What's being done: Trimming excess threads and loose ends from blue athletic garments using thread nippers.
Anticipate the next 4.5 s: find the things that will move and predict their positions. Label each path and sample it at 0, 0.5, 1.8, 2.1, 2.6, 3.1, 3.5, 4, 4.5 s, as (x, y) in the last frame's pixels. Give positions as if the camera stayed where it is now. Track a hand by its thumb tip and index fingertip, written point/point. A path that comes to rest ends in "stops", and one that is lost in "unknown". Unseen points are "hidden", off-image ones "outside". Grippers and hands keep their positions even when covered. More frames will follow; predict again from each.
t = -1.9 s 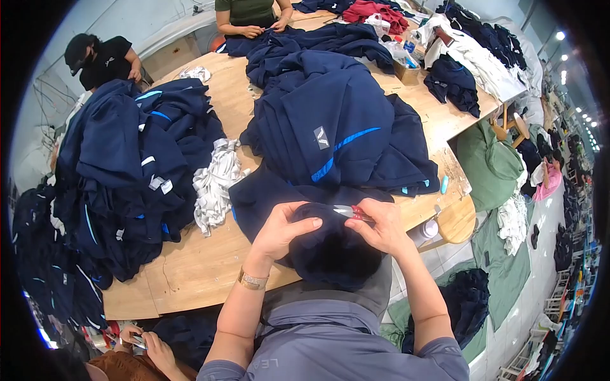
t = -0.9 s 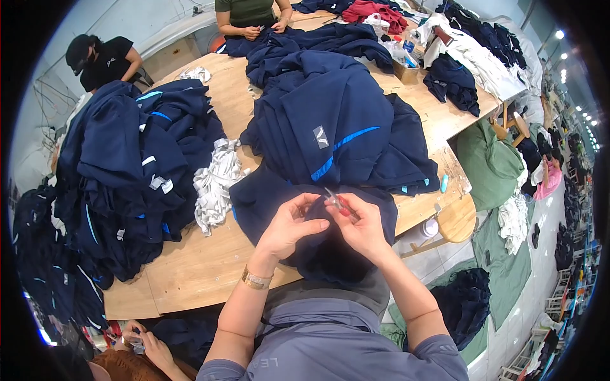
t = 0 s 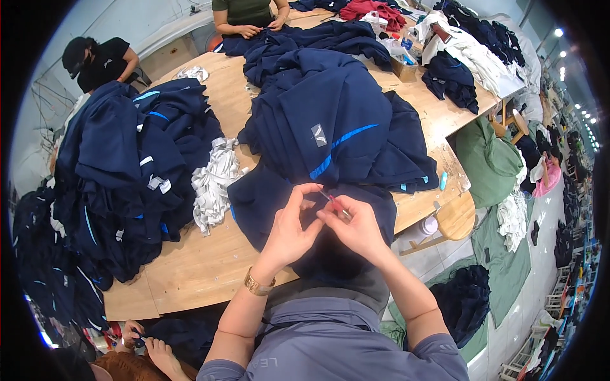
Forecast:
red-handled thread nippers: (335, 203) (350, 191) (336, 218) (349, 203) (365, 206) (348, 242) (345, 220) (338, 266) (343, 214)
navy athletic garment: (315, 231) (317, 230) (317, 230) (317, 228) (317, 220) (315, 216) (312, 211) stops
left hand: (323, 218)/(319, 190) (326, 214)/(323, 211) (315, 208)/(312, 207) (306, 204)/(301, 202) (301, 213)/(291, 202) (304, 209)/(313, 204) (313, 219)/(323, 209) (301, 204)/(313, 206) (311, 213)/(325, 211)
right hand: (321, 212)/(329, 212) (336, 206)/(338, 211) (333, 229)/(351, 222) (346, 212)/(353, 213) (356, 200)/(361, 196) (342, 229)/(343, 219) (333, 216)/(333, 198) (319, 263)/(330, 246) (325, 220)/(335, 220)

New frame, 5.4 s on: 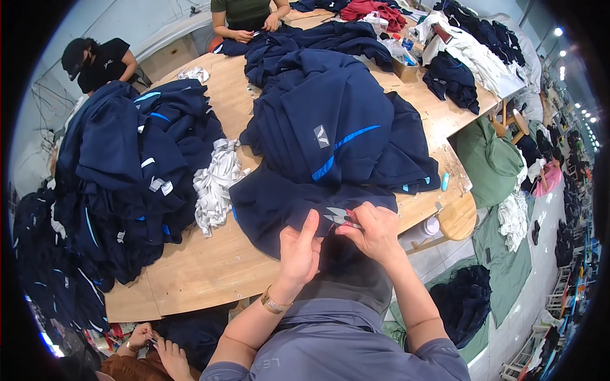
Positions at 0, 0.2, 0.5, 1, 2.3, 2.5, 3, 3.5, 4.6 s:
red-handled thread nippers: (346, 218) (346, 218) (354, 214) (335, 232) (337, 215) (350, 209) (340, 211) (367, 208) (347, 219)
left hand: (309, 212)/(321, 213) (311, 214)/(323, 217) (310, 214)/(321, 217) (308, 215)/(316, 227) (322, 222)/(326, 221) (316, 217)/(324, 220) (324, 222)/(326, 219) (304, 208)/(319, 207) (309, 213)/(317, 211)
right hand: (335, 232)/(357, 221) (335, 232)/(358, 221) (338, 229)/(360, 223) (322, 236)/(331, 235) (334, 216)/(340, 207) (336, 213)/(338, 210) (332, 213)/(338, 208) (344, 219)/(342, 219) (336, 227)/(354, 222)

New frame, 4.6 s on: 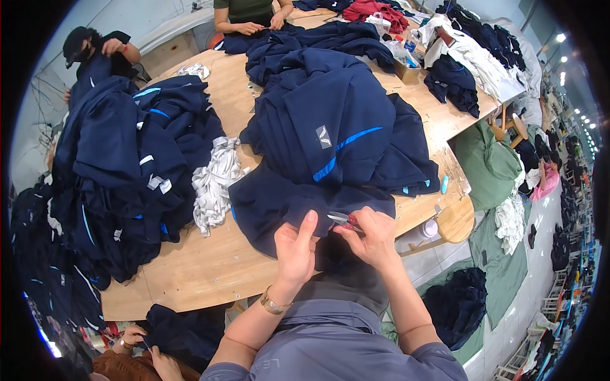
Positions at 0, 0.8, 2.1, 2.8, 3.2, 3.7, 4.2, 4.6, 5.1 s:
red-handled thread nippers: (348, 221) (331, 237) (346, 225) (358, 213) (342, 218) (350, 214) (345, 221) stops
left hand: (311, 214)/(319, 212) (312, 217)/(321, 230) (310, 217)/(320, 221) (308, 221)/(317, 236) (309, 227)/(321, 235) (301, 211)/(319, 208) (307, 215)/(318, 215) stops
right hand: (337, 229)/(354, 224) (325, 240)/(328, 234) (333, 235)/(355, 228) (344, 220)/(361, 218) (332, 216)/(341, 216) (342, 219)/(355, 219) (333, 228)/(352, 222) stops

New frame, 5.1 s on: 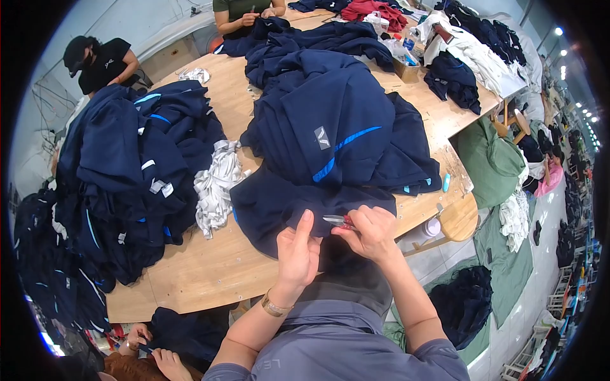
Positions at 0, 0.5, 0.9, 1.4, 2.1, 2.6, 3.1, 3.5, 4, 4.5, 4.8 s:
red-handled thread nippers: (344, 222) (342, 221) (344, 220) (347, 217) (354, 203) (353, 199) (352, 202) (355, 202) (341, 223) (345, 220) (345, 217)
right hand: (332, 231)/(353, 223) (331, 231)/(351, 222) (332, 229)/(351, 223) (337, 221)/(353, 217) (336, 210)/(337, 211) (342, 212)/(342, 214) (335, 213)/(337, 212) (338, 210)/(342, 212) (328, 233)/(348, 225) (331, 229)/(353, 224) (333, 227)/(351, 221)

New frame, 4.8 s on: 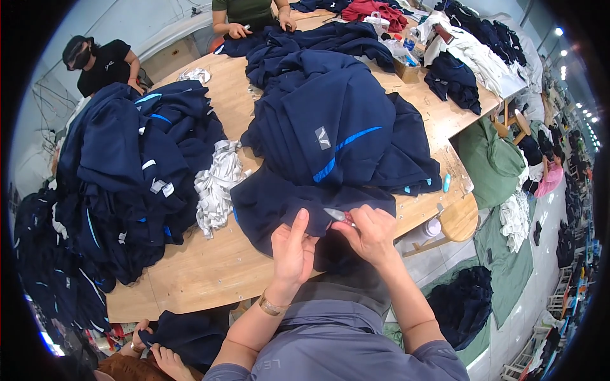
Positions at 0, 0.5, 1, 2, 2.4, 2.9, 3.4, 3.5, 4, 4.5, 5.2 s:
red-handled thread nippers: (345, 217) (350, 215) (345, 216) (377, 193) (359, 202) (333, 225) (365, 207) (356, 214) (347, 224) (348, 224) (354, 201)
left hand: (298, 212)/(315, 210) (308, 217)/(316, 211) (309, 218)/(317, 211) (320, 228)/(319, 215) (325, 232)/(323, 216) (327, 232)/(323, 232) (320, 225)/(318, 207) (318, 224)/(317, 204) (317, 224)/(317, 205) (320, 229)/(318, 209) (321, 228)/(316, 218)
right hand: (333, 227)/(352, 221) (334, 226)/(354, 222) (332, 226)/(353, 222) (358, 203)/(357, 209) (344, 208)/(346, 211) (335, 228)/(338, 215) (357, 221)/(349, 224) (350, 225)/(350, 225) (335, 235)/(353, 227) (338, 235)/(355, 227) (339, 210)/(344, 212)

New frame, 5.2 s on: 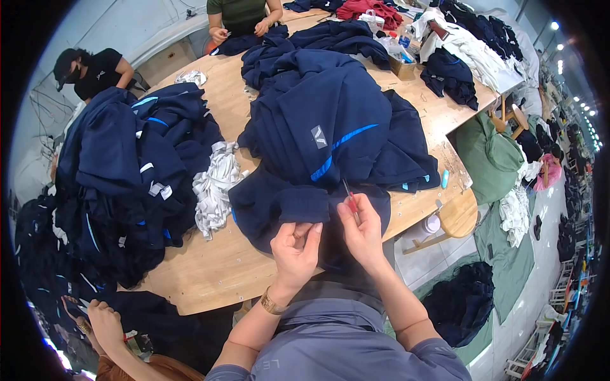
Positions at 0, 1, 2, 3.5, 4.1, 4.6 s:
red-handled thread nippers: (351, 199) (354, 207) (370, 193) (380, 175) (396, 182) (339, 196)
navy athletic garment: (311, 212) (310, 210) (308, 211) (321, 225) (314, 223) (310, 220)
left hand: (319, 227)/(313, 217) (314, 222)/(310, 205) (306, 216)/(310, 202) (309, 234)/(294, 225) (271, 208)/(286, 207) (302, 224)/(287, 199)
right hand: (335, 208)/(341, 210) (340, 215)/(345, 209) (350, 204)/(357, 201) (373, 176)/(365, 175) (378, 187)/(388, 189) (336, 217)/(339, 197)

